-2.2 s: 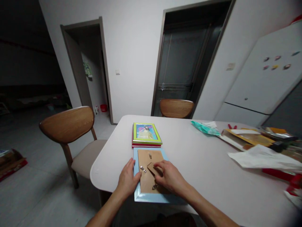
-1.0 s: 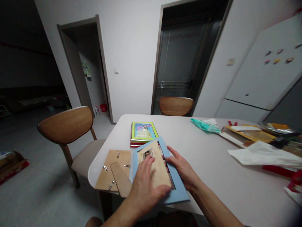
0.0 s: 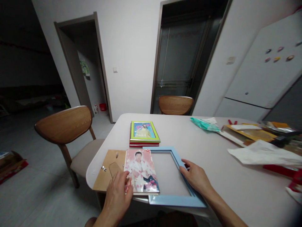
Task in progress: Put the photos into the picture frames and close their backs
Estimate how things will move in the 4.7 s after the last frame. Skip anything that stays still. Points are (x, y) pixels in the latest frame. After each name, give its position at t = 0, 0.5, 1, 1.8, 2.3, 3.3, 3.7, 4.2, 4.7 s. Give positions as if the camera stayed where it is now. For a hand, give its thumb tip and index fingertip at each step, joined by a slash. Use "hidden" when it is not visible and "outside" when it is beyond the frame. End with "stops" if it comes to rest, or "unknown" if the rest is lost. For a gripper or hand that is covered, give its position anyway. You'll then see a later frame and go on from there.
light blue picture frame: (168, 173) (167, 174) (162, 170) stops
pink portrait photo with cream backing sheet: (141, 170) (141, 168) (146, 158) (167, 169) (166, 167) (161, 169) (159, 170) stops
left hand: (130, 184)/(132, 174) (138, 191)/(146, 175) (142, 167)/(140, 158) (161, 209)/(166, 191) (154, 205)/(161, 196) (148, 204)/(154, 193) (147, 205)/(155, 192) (134, 202)/(142, 185) (100, 190)/(102, 178)
right hand: (182, 165)/(181, 160) (174, 165)/(172, 158) (161, 156)/(157, 151) (173, 157)/(168, 151) (170, 156)/(166, 150) (167, 157)/(165, 150) (162, 160)/(163, 161) (159, 162)/(159, 157) (115, 195)/(115, 176)

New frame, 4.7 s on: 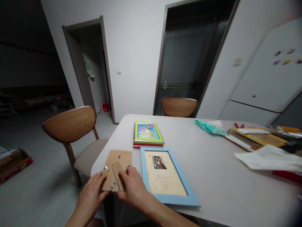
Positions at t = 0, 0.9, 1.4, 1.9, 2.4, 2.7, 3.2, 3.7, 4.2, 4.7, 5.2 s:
light blue picture frame: (164, 173) (161, 171) (153, 169) (153, 170) (153, 169) (153, 170) stops
brown backing board with stand: (117, 170) (160, 170) (152, 169) stops
left hand: (105, 189)/(107, 177) (158, 199)/(158, 187) (147, 205)/(146, 193) (147, 206)/(147, 192) (145, 206)/(147, 190) (143, 203)/(145, 185) (143, 202)/(145, 185) (143, 202)/(145, 182) stops
right hand: (120, 194)/(120, 176) (176, 188)/(166, 176) (166, 189)/(158, 178) (157, 188)/(153, 190) (159, 208)/(152, 193) (157, 205)/(149, 192) (161, 181)/(156, 174) (162, 163)/(161, 168) (153, 167)/(150, 168) (141, 167)/(142, 172) (144, 162)/(142, 164)

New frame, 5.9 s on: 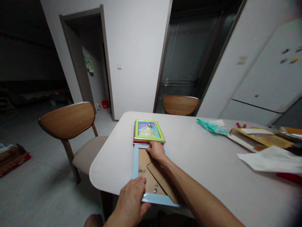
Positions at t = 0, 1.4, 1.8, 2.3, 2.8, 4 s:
light blue picture frame: (154, 172) (203, 164) (203, 162) (205, 163) stops
lime green picture frame: (149, 131) (149, 131) (149, 131) (151, 135) (166, 152) (153, 175)
brown backing board with stand: hidden hidden hidden hidden (172, 151) (151, 173)
photo of woman in yellow dress: (149, 130) (149, 130) (149, 130) (151, 134) (162, 152) hidden
left hand: (145, 206)/(146, 180) (191, 184)/(189, 166) (180, 172)/(177, 156) (144, 149)/(147, 144) (162, 162)/(152, 144) (135, 181)/(131, 162)
right hand: (148, 149)/(149, 149) (212, 155)/(208, 151) (212, 153)/(209, 148) (166, 139)/(164, 136) (177, 162)/(180, 144) (164, 167)/(161, 170)

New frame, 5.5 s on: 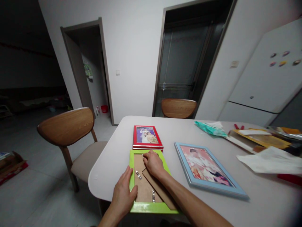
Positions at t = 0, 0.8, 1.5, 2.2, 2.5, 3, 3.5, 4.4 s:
lime green picture frame: (150, 179) (152, 180) (158, 184) (157, 181) (158, 178) (159, 175) (163, 179) (165, 180)
brown backing board with stand: (149, 177) (149, 177) (151, 176) (113, 180) (108, 187) stops
photo of woman in yellow dress: hidden hidden hidden (156, 179) (156, 174) (148, 163) (136, 176) (135, 169)
left hand: (134, 186)/(133, 169) (135, 186)/(133, 168) (139, 177)/(138, 170) (103, 174)/(101, 168) (131, 184)/(128, 166) (146, 181)/(150, 164) (117, 187)/(118, 173) (131, 196)/(140, 173)
right hand: (145, 157)/(144, 158) (154, 198)/(151, 196) (154, 178)/(148, 171) (171, 172)/(168, 160) (171, 166)/(172, 153) (168, 165)/(171, 149) (175, 169)/(172, 159) (143, 166)/(145, 149)

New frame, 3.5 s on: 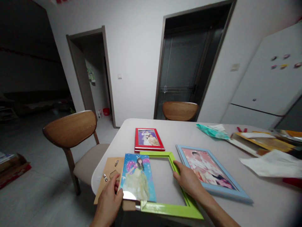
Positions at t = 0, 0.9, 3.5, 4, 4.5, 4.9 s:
photo of woman in yellow dress: (138, 177) (138, 170) (165, 178) (165, 177) (162, 178) (166, 179)
left hand: (120, 188)/(120, 174) (134, 198)/(142, 175) unknown
right hand: (176, 172)/(173, 161) (145, 167)/(147, 151) (172, 168)/(166, 160) (171, 166)/(171, 158) (163, 174)/(160, 166) (131, 200)/(129, 181)

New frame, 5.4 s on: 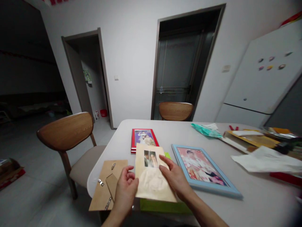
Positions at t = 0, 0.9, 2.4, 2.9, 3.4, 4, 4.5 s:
lime green picture frame: (163, 184) (163, 184) (159, 179) (155, 179) stops
brown backing board with stand: (110, 183) (114, 184) (159, 177) (155, 177) stops
cream insert sheet with small picture: (152, 172) (161, 178) hidden hidden hidden hidden hidden
left hand: (136, 175)/(132, 167) (109, 209)/(116, 188) (159, 209)/(159, 194) (151, 214)/(151, 201) (153, 213)/(151, 198) (153, 213)/(151, 193) (150, 214)/(149, 192)
right hand: (160, 165)/(159, 155) (162, 172)/(162, 166) (174, 196)/(167, 182) (168, 192)/(162, 181) (164, 175)/(163, 171) (169, 175)/(164, 174) (147, 176)/(143, 177)

